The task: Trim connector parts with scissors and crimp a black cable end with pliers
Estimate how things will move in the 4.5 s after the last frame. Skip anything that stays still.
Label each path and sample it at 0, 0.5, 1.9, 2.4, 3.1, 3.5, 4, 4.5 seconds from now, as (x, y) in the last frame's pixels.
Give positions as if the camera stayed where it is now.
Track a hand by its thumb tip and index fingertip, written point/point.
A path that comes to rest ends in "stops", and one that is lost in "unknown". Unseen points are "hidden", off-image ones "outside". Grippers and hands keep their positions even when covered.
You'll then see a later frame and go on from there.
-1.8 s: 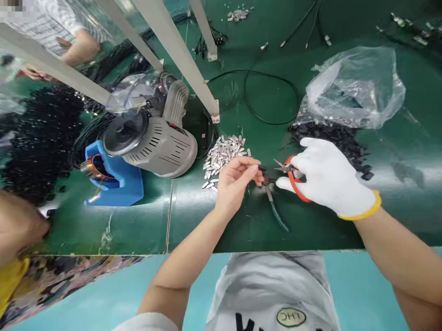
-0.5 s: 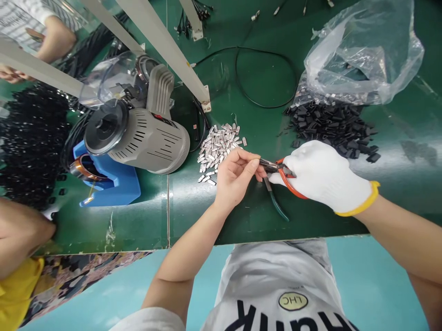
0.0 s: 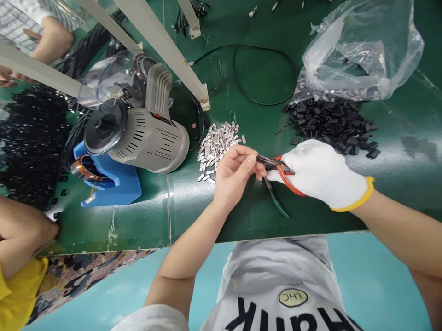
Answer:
orange-handled scissors: (283, 170) (282, 171) (285, 172) (285, 172) (289, 169) (286, 170) (295, 159) (286, 164)
small black connector: (260, 158) (263, 161) (270, 164) (269, 164) (273, 166) (276, 167) (262, 154) (263, 154)
left hand: (258, 155)/(256, 158) (263, 159)/(258, 162) (271, 163)/(262, 167) (270, 164)/(261, 168) (273, 170)/(267, 168) (279, 169)/(271, 167) (260, 155)/(253, 154) (262, 162)/(256, 160)
right hand: (272, 176)/(294, 171) (270, 178)/(293, 173) (273, 178)/(299, 174) (274, 177)/(298, 175) (272, 174)/(287, 169) (286, 166)/(293, 167) (283, 166)/(298, 159) (277, 171)/(294, 163)

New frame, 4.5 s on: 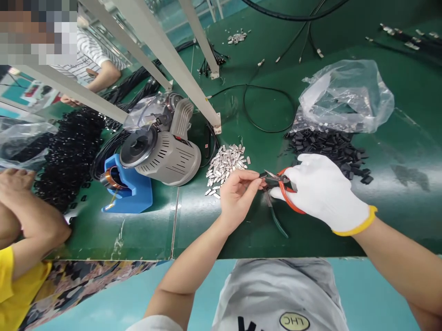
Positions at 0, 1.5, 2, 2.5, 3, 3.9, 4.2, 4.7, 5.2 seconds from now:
orange-handled scissors: (284, 185) (286, 185) (286, 186) (285, 185) (284, 186) (286, 193) (287, 195) (279, 189) (285, 197)
small black connector: (263, 176) (261, 174) (261, 174) (264, 178) (263, 180) (265, 185) (266, 185) (260, 179) (260, 181)
right hand: (276, 191)/(291, 184) (283, 186)/(300, 189) (285, 183)/(304, 192) (277, 193)/(300, 189) (275, 195)/(300, 190) (277, 195)/(303, 198) (276, 200)/(303, 203) (277, 189)/(297, 195) (273, 205)/(293, 218)

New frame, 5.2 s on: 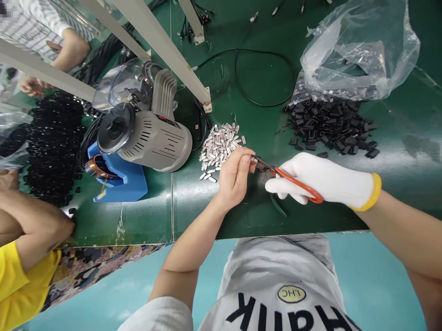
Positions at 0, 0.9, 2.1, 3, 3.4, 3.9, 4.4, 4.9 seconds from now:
orange-handled scissors: (283, 176) (273, 169) (279, 167) (280, 167) (282, 169) (282, 168) (281, 158) (279, 165)
left hand: (249, 159)/(257, 161) (248, 155)/(254, 170) (251, 156)/(255, 172) (253, 156)/(257, 174) (250, 153)/(250, 173) (252, 150)/(243, 174) (247, 150)/(239, 171) (256, 156)/(245, 174)
right hand: (270, 185)/(291, 197) (268, 171)/(287, 172) (283, 163)/(295, 173) (282, 163)/(297, 172) (268, 182)/(299, 187) (271, 186)/(286, 193) (270, 173)/(295, 158) (269, 176)/(294, 167)

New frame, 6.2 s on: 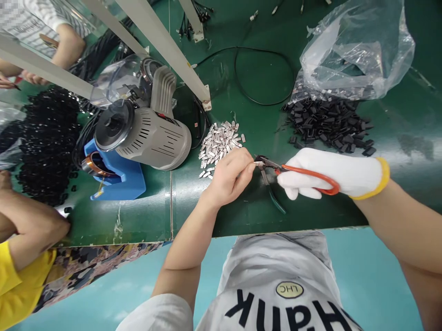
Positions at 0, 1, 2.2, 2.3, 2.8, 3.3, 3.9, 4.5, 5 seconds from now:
orange-handled scissors: (287, 169) (281, 164) (286, 169) (286, 169) (333, 127) (328, 131) (349, 121) (421, 67) (402, 76)
small black connector: (258, 163) (252, 152) (259, 157) (258, 157) hidden hidden hidden hidden hidden
left hand: (251, 167)/(251, 175) (247, 152)/(247, 168) (251, 163)/(252, 169) (252, 164)/(252, 169) (228, 138)/(232, 157) (218, 134)/(218, 148) (305, 105)/(311, 108) (327, 67)/(325, 72) (317, 66)/(323, 69)
right hand: (279, 179)/(305, 194) (270, 176)/(296, 166) (274, 183)/(299, 189) (273, 185)/(299, 191) (314, 140)/(350, 140) (315, 139)/(344, 139) (340, 124)/(363, 128) (402, 61)/(402, 84) (381, 72)/(382, 92)

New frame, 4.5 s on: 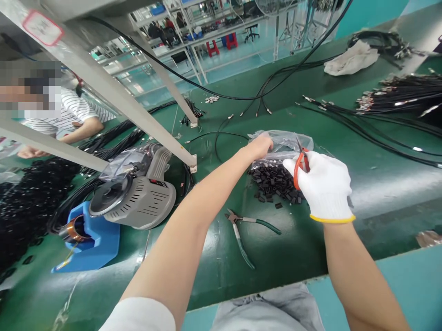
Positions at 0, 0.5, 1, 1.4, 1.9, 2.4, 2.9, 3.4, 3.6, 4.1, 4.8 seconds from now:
orange-handled scissors: (302, 162) (296, 165) (249, 209) (258, 222) (243, 214) (244, 206) (254, 184) (247, 198) (245, 207) (243, 212) (242, 217)
green-handled pliers: (244, 228) (244, 228) (243, 234) (242, 234) (229, 245) stops
left hand: (272, 148)/(271, 151) (264, 149)/(268, 151) (238, 222)/(238, 221) (236, 232)/(236, 232) (217, 229)/(214, 219) (217, 210)/(222, 205) (209, 205)/(211, 210) (216, 209)/(222, 200) (218, 211)/(219, 208) (215, 212)/(216, 210) (218, 212)/(219, 213)
right hand: (289, 161)/(301, 167) (283, 165)/(294, 170) (246, 216)/(254, 214) (258, 226)/(257, 220) (235, 223)/(240, 218) (240, 210)/(245, 209) (239, 192)/(240, 187) (233, 203)/(236, 197) (237, 216)/(248, 210) (237, 217)/(249, 211) (234, 222)/(252, 218)

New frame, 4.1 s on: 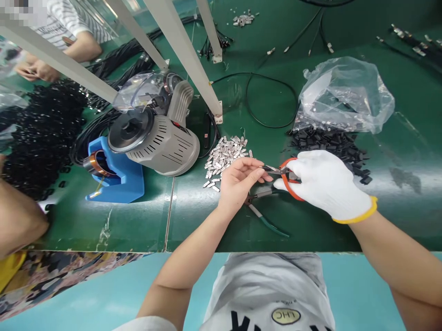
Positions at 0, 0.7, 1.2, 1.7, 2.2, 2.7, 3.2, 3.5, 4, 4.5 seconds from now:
orange-handled scissors: (287, 176) (286, 181) (285, 181) (284, 180) (285, 183) stops
small black connector: (267, 168) (269, 172) (268, 173) (268, 171) (271, 174) (271, 175) (274, 176) (275, 180) stops
left hand: (266, 169)/(263, 167) (267, 170)/(265, 172) (267, 170)/(263, 173) (266, 168)/(263, 170) (270, 174)/(266, 177) (268, 172)/(265, 176) (272, 174)/(268, 178) stops
right hand: (281, 180)/(294, 176) (277, 184)/(298, 184) (283, 181)/(299, 185) (280, 182)/(295, 183) (275, 188)/(296, 184) (284, 183)/(297, 186) (277, 188)/(297, 183) (276, 192)/(299, 187) (278, 190)/(298, 188) (274, 193)/(297, 186)

